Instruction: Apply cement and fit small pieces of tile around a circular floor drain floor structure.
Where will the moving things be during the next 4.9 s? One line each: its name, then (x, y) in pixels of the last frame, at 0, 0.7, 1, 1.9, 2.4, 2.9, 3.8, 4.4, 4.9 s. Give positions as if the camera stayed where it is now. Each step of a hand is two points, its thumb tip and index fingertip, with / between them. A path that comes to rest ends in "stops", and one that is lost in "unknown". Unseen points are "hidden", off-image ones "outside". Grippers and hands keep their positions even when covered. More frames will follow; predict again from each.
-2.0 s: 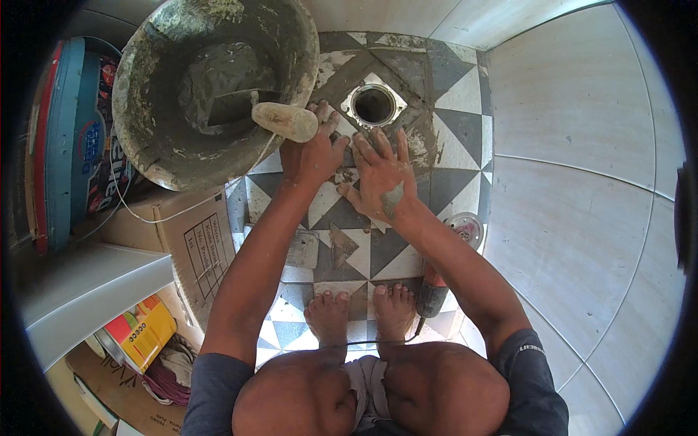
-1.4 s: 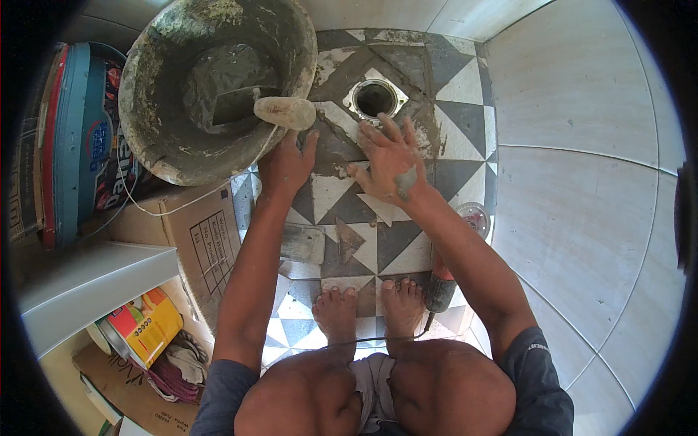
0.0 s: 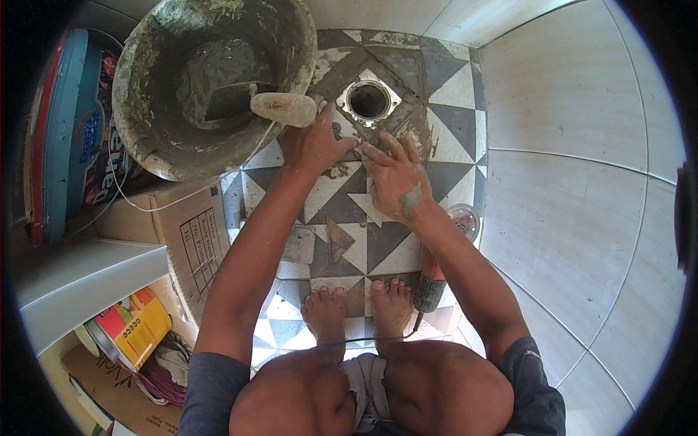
right hand: (380, 180)/(366, 154) (364, 181)/(362, 160) (363, 178)/(362, 159) (373, 163)/(357, 142) (382, 165)/(362, 139) (366, 161)/(360, 141) (361, 168)/(357, 146) (398, 132)/(384, 124) (383, 134)/(375, 129)

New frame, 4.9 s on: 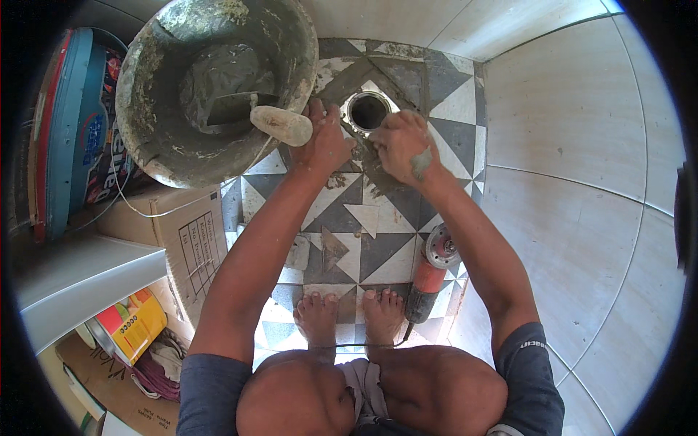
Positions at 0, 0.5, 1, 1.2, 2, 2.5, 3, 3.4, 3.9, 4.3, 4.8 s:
left hand: (351, 140)/(330, 113) (345, 139)/(332, 116) (348, 140)/(336, 122) (352, 145)/(341, 129) (338, 138)/(330, 121) (311, 133)/(314, 112) (300, 114)/(308, 96) (299, 116)/(309, 96) (298, 117)/(304, 96) (285, 164)/(278, 146) (262, 234)/(244, 220)
right hand: (384, 145)/(376, 139) (360, 165)/(356, 154) (432, 178)/(431, 156) (451, 189)/(454, 167) (438, 205)/(447, 182) (432, 206)/(438, 183) (434, 212)/(441, 191) (431, 213)/(436, 193) (430, 212)/(437, 189) (419, 210)/(424, 188) (354, 222)/(358, 200)

